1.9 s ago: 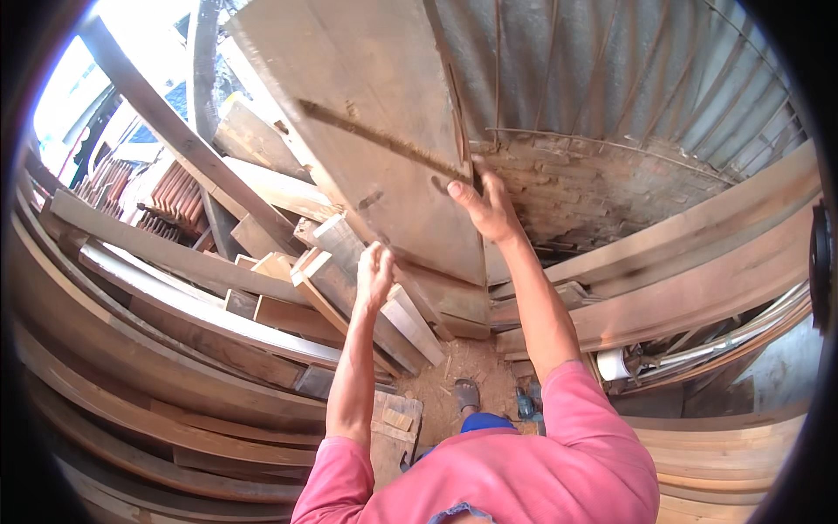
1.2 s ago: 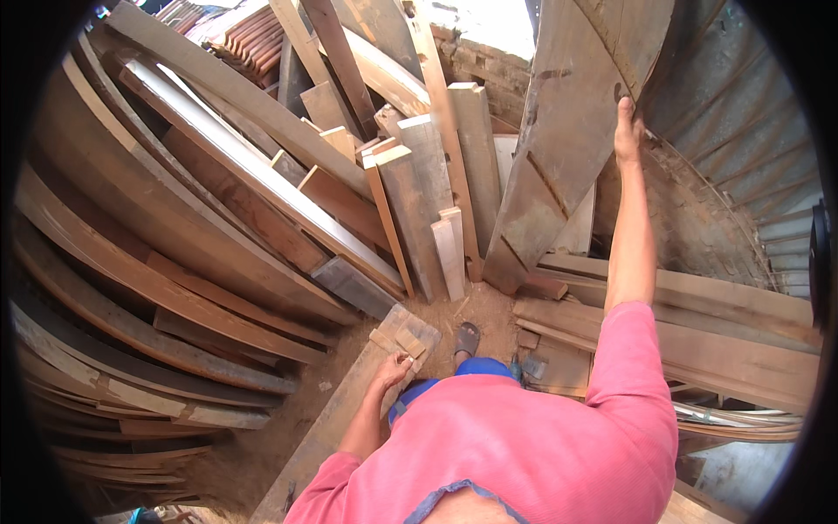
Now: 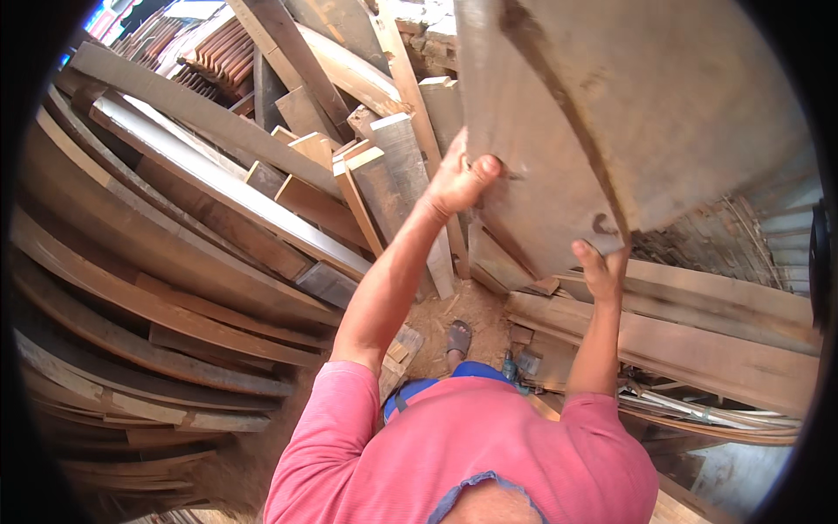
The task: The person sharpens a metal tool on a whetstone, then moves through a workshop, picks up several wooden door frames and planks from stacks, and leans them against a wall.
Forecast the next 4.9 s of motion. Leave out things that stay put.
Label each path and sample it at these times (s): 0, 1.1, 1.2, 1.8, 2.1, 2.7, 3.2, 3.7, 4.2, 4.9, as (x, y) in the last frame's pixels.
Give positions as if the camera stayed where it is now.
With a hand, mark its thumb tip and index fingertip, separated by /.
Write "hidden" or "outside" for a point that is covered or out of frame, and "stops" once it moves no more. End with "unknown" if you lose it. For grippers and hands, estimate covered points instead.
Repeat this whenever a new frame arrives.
wide weathered board with diagonal grooves: (557, 177) (557, 177) (575, 173) (619, 131) (651, 111) (555, 53) (544, 60) (492, 55) (462, 66) (465, 73)
left hand: (495, 161)/(487, 119) (501, 182)/(500, 128) (516, 180)/(519, 128) (522, 124)/(542, 111) (537, 62)/(558, 76) (479, 194)/(472, 190) (446, 319)/(438, 314) (481, 289)/(472, 279) (442, 315)/(432, 307) (432, 325)/(423, 320)
right hand: (577, 241)/(586, 206) (667, 250)/(685, 192) (693, 242)/(718, 187) (702, 194)/(729, 153) (739, 197)/(753, 153) (580, 30)/(590, 22) (565, 36)/(580, 15) (505, 24)/(536, 3) (488, 48)/(509, 32) (486, 104)/(497, 88)

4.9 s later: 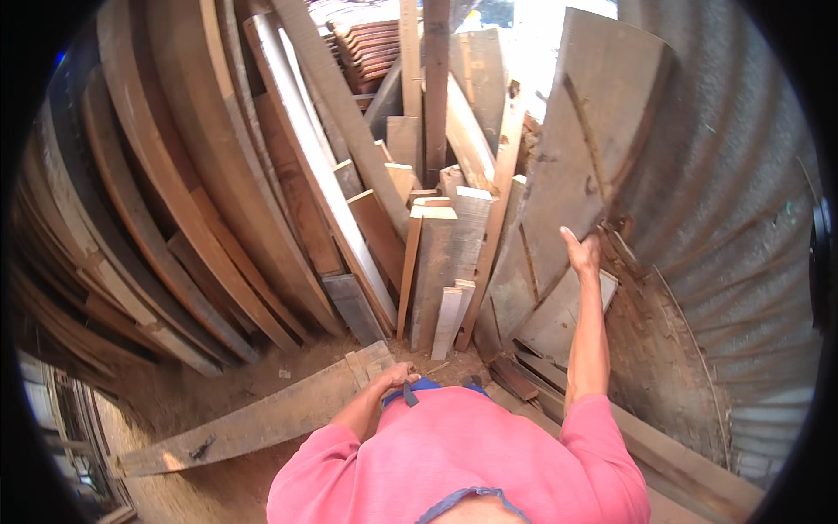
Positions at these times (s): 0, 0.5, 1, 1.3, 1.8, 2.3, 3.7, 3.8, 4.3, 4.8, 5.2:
wide weathered board with diagonal grooves: (560, 196) (546, 187) (540, 189) (531, 176) stops
narrow red-brown and yellow plank: (229, 223) (229, 223) (229, 223) (229, 223) (229, 223) (229, 223) (134, 212) (134, 214) (126, 249) (263, 242) (315, 268)
left hand: (420, 378)/(414, 370) (423, 371)/(418, 362) (408, 378)/(402, 372) (416, 368)/(410, 362) (405, 370)/(399, 363) (364, 368)/(359, 360) (230, 244)/(212, 242) (231, 255)/(220, 252) (229, 278)/(215, 276) (281, 303)/(258, 290) (294, 331)/(283, 317)
right hand: (562, 229)/(577, 219) (538, 228)/(576, 223) (550, 213)/(563, 204) (515, 283)/(518, 280) (488, 387)/(491, 391) (446, 332)/(447, 335) (436, 344)/(437, 344) (433, 344)/(435, 343) (376, 306)/(380, 303) (163, 241)/(187, 179) (231, 237)/(216, 206)

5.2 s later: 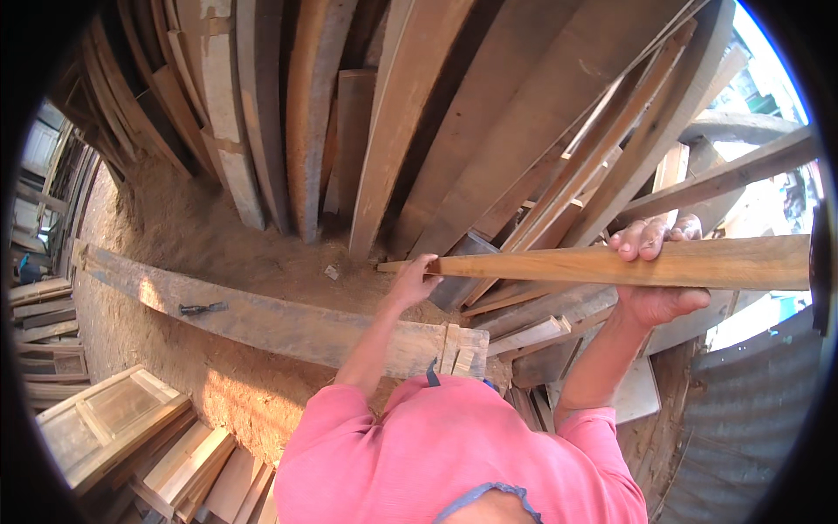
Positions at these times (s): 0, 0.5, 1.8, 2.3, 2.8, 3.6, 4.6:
narrow red-brown and yellow plank: (550, 266) (553, 294) (614, 191) (640, 201) (541, 210) (412, 69) (446, 82)
long wide plank with mortise slots along its edge: (403, 105) (403, 105) (403, 105) outside (296, 82) (223, 117) (222, 104)
left hand: (440, 280)/(433, 254) (463, 288)/(458, 260) (452, 78)/(412, 30) (452, 48)/outside (336, 104)/(246, 69) (306, 163)/(207, 128) (299, 171)/(203, 136)
right hand: (702, 322)/(678, 232) (699, 368)/(685, 292) (736, 233)/(683, 146) (738, 251)/(688, 160) (668, 245)/(608, 162) unknown

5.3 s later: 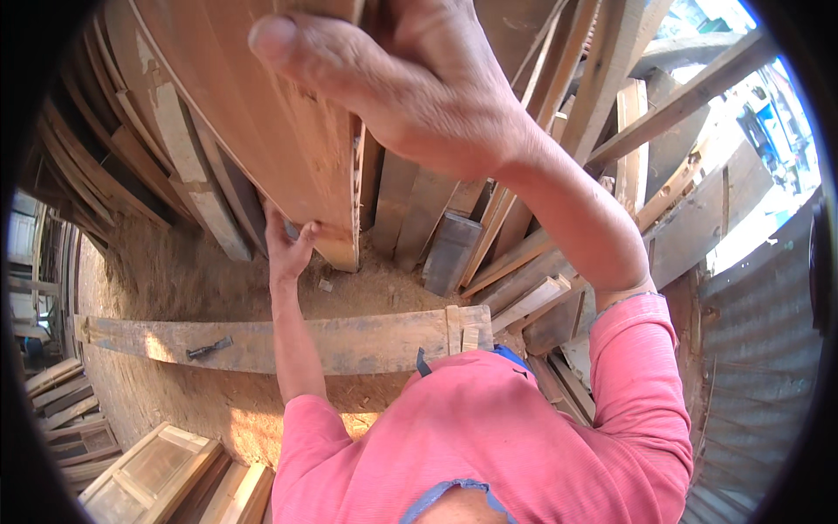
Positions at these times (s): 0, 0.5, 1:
long wide plank with mortise slots along its edge: (295, 131) (464, 50) (665, 110)
left hand: (322, 225)/(292, 191) (376, 260)/(369, 231) (502, 300)/(480, 246)
right hand: (298, 47)/outside (669, 130)/(655, 39) (724, 332)/(749, 229)

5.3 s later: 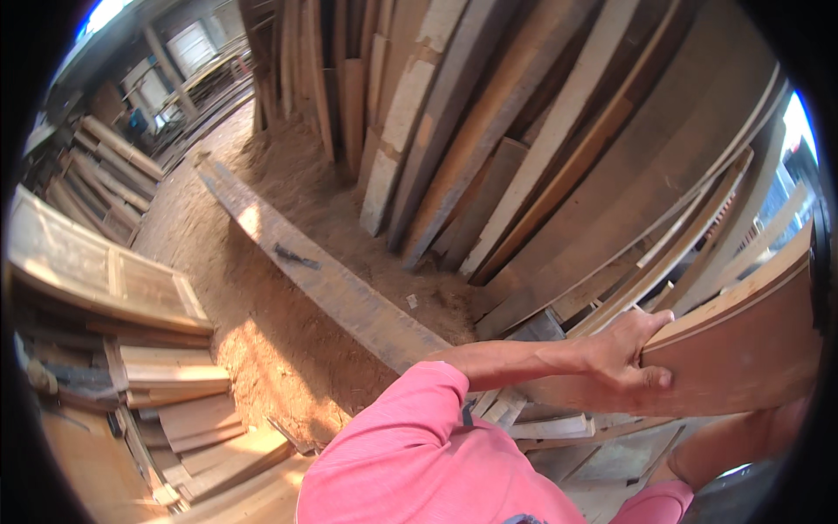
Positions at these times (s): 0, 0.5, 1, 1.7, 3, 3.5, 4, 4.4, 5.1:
long wide plank with mortise slots along its edge: (714, 367) (733, 400) (711, 499) outside (169, 247) (168, 223) (169, 206) (192, 213) (214, 203)
left hand: (668, 389)/(667, 343) (663, 442)/(693, 373) (635, 519)/(682, 463) outside/(491, 471) (227, 350)/(217, 345) (221, 327)/(217, 320) (231, 321)/(224, 319) (260, 331)/(253, 327) (272, 336)/(267, 332)

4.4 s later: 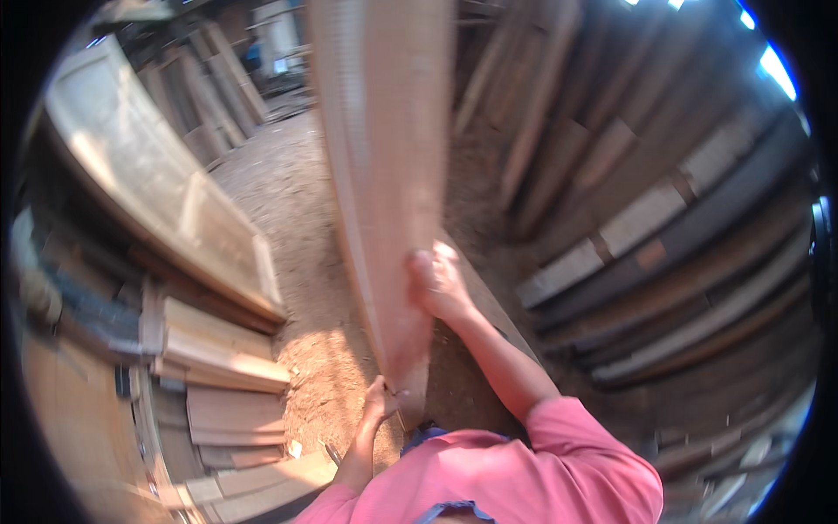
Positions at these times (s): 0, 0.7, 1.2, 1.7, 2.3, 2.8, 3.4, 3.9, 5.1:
long wide plank with mortise slots along its edge: (393, 223) (450, 234) (496, 230) (522, 239) (430, 221) (405, 238) (478, 249) (491, 262) (648, 317)
left hand: (406, 393)/(393, 382) (425, 405)/(412, 395) (435, 399)/(429, 382) (449, 396)/(420, 370) (423, 363)/(415, 344) (410, 359)/(406, 339) (449, 360)/(431, 333) (440, 370)/(433, 353) (509, 391)/(487, 381)
right hand: (410, 254)/(402, 264) (517, 299)/(475, 261) (561, 292)/(530, 254) (562, 295)/(557, 279) (473, 338)/(481, 289) (523, 234)/(527, 199) (481, 212)/(509, 168) (516, 221)/(517, 192) (701, 334)/(690, 304)

